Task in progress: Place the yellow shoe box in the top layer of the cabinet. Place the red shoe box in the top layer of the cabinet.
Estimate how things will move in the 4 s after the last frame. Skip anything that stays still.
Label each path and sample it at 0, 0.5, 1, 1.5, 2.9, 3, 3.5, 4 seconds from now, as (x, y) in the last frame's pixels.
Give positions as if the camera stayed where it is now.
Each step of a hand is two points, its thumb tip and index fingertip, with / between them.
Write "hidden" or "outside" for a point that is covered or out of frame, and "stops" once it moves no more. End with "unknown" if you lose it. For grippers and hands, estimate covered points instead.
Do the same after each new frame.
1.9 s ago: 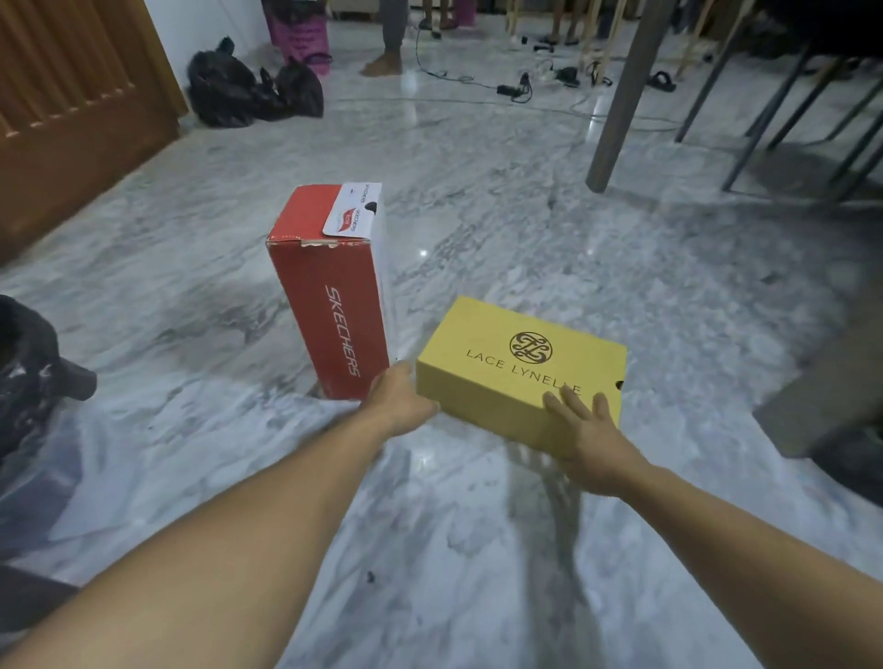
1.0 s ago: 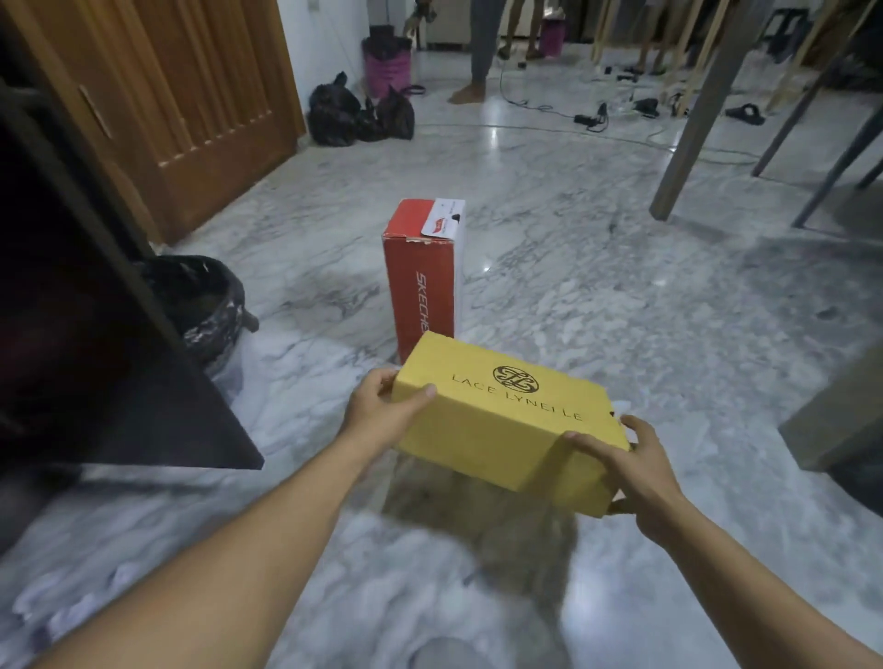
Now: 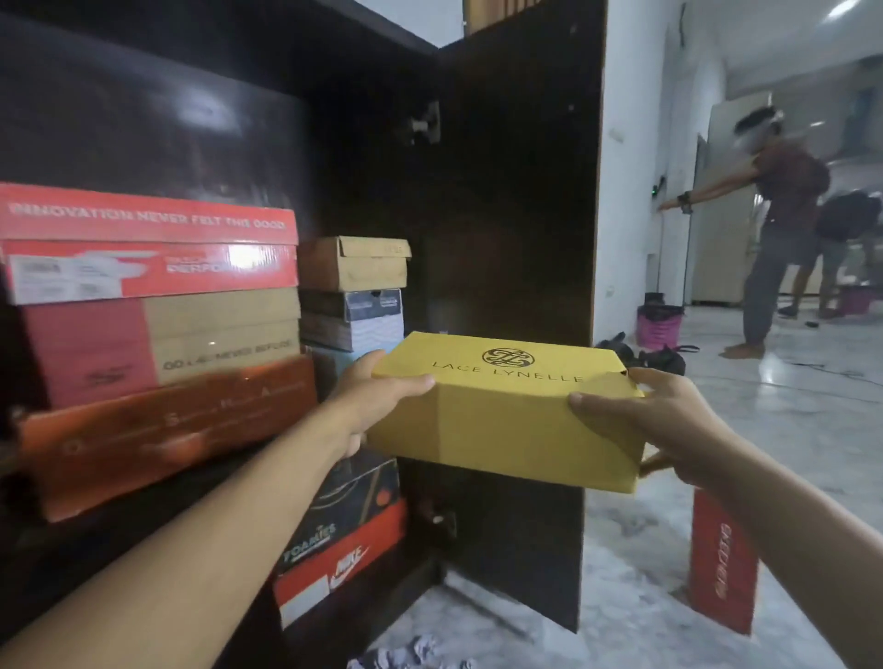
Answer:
yellow shoe box: (504, 410) (396, 163) (210, 98) (158, 125) (168, 151) stops
red Skechers shoe box: (724, 559) (724, 559) (724, 559) (724, 559) (724, 559) (724, 559) (724, 559) (729, 532)
left hand: (436, 371)/(395, 344) (337, 146)/(266, 133) (146, 103)/(28, 24) (68, 151)/outside (483, 366)/(472, 355) (528, 402)/(520, 388) (670, 534)/(653, 516) (702, 570)/(691, 553)
right hand: (567, 394)/(605, 376) (472, 178)/(514, 185) (315, 140)/(347, 128) (280, 161)/(292, 131) (527, 322)/(527, 313) (573, 353)/(572, 346) (741, 508)/(747, 516) (744, 532)/(735, 492)

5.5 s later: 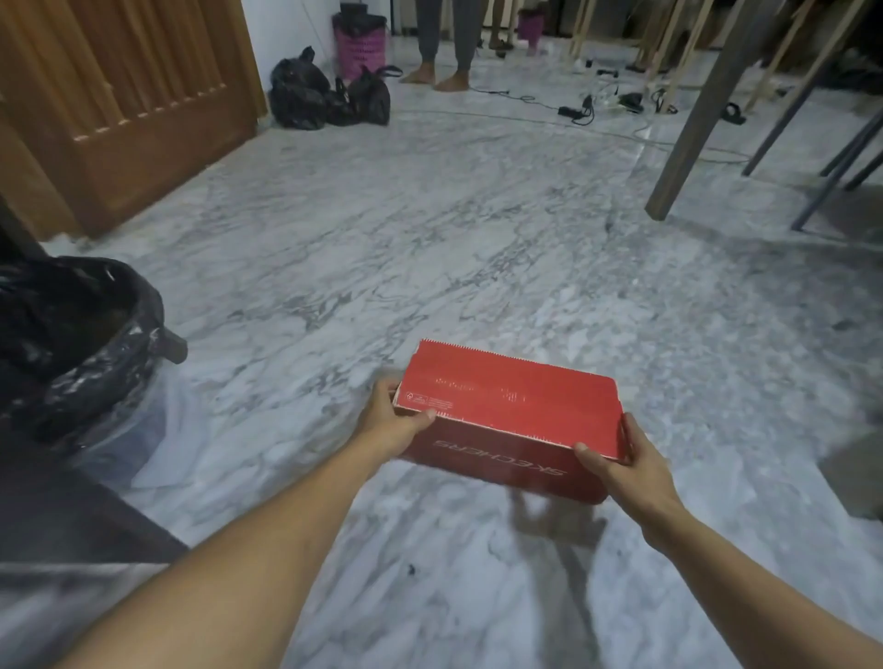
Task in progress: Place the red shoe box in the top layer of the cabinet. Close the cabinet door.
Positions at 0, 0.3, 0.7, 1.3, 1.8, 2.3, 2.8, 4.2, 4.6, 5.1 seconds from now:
red Skechers shoe box: (508, 418) (480, 454) (422, 600) hidden hidden hidden hidden hidden hidden hidden
left hand: (439, 413)/(408, 385) (373, 446)/(363, 399) (107, 575)/(91, 456) unknown
right hand: (574, 447)/(599, 417) (570, 470)/(598, 413) (670, 589)/(703, 406) unknown

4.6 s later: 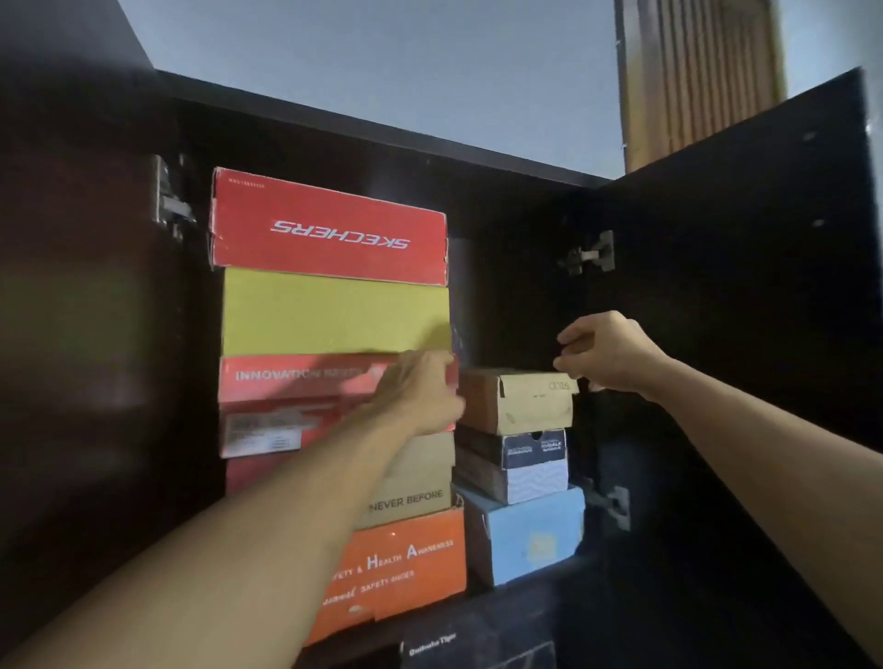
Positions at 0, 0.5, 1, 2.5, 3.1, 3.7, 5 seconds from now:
dark wooden cabinet door: (745, 379) (745, 379) (750, 569) (541, 536) (526, 512) (519, 626) (519, 626)
dark wooden cabinet door: (76, 331) (76, 331) (76, 331) (76, 331) (76, 331) (76, 331) (263, 647)
left hand: (456, 400)/(456, 374) (704, 635)/(663, 566) outside outside/(476, 636) outside/(450, 638) outside outside
right hand: (556, 362)/(560, 340) (800, 568)/(805, 549) (863, 638)/(875, 620) (508, 589)/(528, 513) (490, 580)/(495, 513) (270, 653)/(312, 546) outside

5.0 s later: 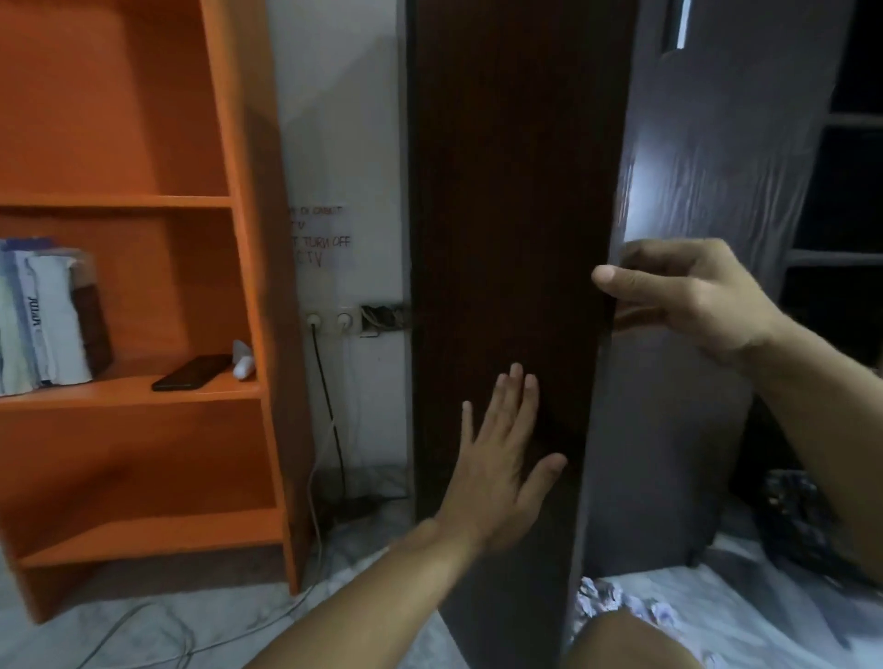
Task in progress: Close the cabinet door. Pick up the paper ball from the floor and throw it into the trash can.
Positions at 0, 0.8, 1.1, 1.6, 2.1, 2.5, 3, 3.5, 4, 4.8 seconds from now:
dark wooden cabinet door: (510, 310) (514, 318) (499, 315) (486, 319) (542, 469) stops
trash can with black liner: (814, 531) (814, 531) (814, 531) (814, 531) (814, 531) (814, 531) (859, 531) (857, 543) (862, 589) outside
left hand: (562, 448)/(528, 372) (549, 417)/(578, 346) (553, 412)/(568, 344) (543, 414)/(546, 351) (670, 463)/(657, 427) (776, 525)/(760, 492) (810, 548)/(809, 515) (808, 557)/(823, 532) (808, 594)/(823, 568) (774, 647)/(827, 623)
right hand: (596, 276)/(586, 280) (644, 277)/(645, 283) (623, 294)/(621, 285) (600, 344)/(584, 300) (753, 435)/(757, 421) outside outside outside outside outside

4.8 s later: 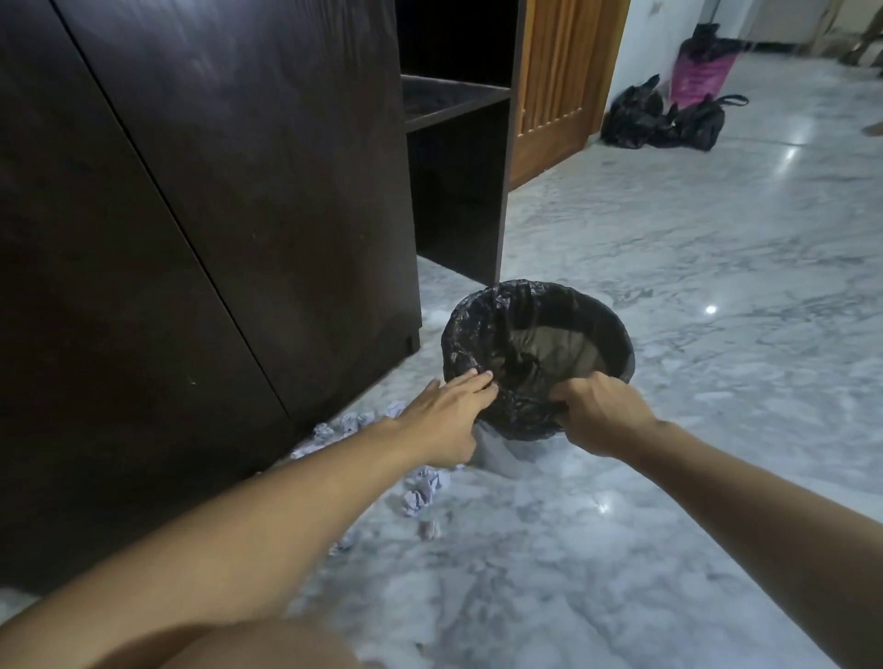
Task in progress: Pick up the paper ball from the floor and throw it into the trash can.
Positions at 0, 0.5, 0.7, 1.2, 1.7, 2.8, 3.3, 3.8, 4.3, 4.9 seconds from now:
handful of crumpled paper balls: hidden hidden hidden (306, 512) (306, 512) (348, 484) (412, 317) (503, 382) hidden hidden
handful of crumpled paper balls: (421, 490) (421, 490) (421, 490) (421, 490) (421, 490) (415, 451) (506, 325) (523, 385) hidden hidden
left hand: (460, 425)/(496, 374) (429, 436)/(435, 380) (379, 474)/(380, 424) (353, 531)/(289, 480) (349, 521)/(300, 489) (348, 495)/(357, 479) (415, 332)/(417, 322) (511, 326)/(505, 311) (381, 420)/(371, 408) (407, 503)/(356, 456)
right hand: (564, 403)/(548, 401) (500, 432)/(497, 425) (450, 477)/(443, 455) (420, 547)/(403, 464) (406, 527)/(408, 468) (409, 469)/(392, 444) (498, 330)/(501, 304) (574, 314)/(570, 319) (418, 384)/(413, 369) (390, 476)/(427, 417)

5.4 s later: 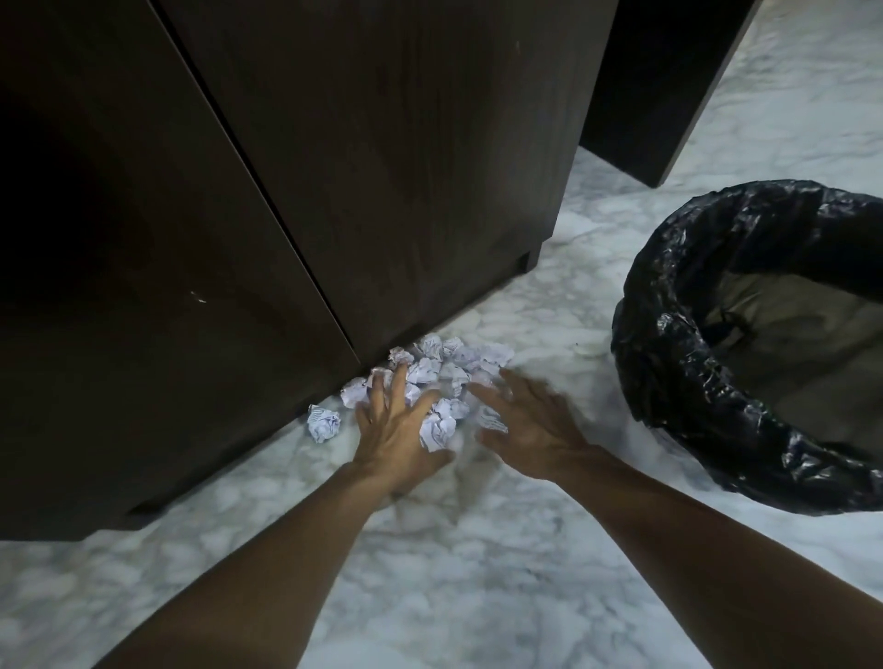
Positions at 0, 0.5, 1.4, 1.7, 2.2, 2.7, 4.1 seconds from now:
handful of crumpled paper balls: (407, 404) (429, 437) (419, 432) (413, 419) (674, 201) (781, 392) hidden
handful of crumpled paper balls: (490, 407) (509, 438) (488, 408) (507, 377) (875, 208) (813, 415) hidden
left hand: (455, 450)/(444, 387) (445, 468)/(437, 429) (439, 455)/(428, 408) (431, 427)/(424, 403) (716, 227)/(659, 138) (806, 268)/(768, 178) (489, 437)/(448, 361)
right hand: (475, 430)/(470, 381) (510, 459)/(498, 411) (501, 425)/(474, 401) (509, 405)/(481, 366) (805, 234)/(849, 153) outside (521, 410)/(519, 362)

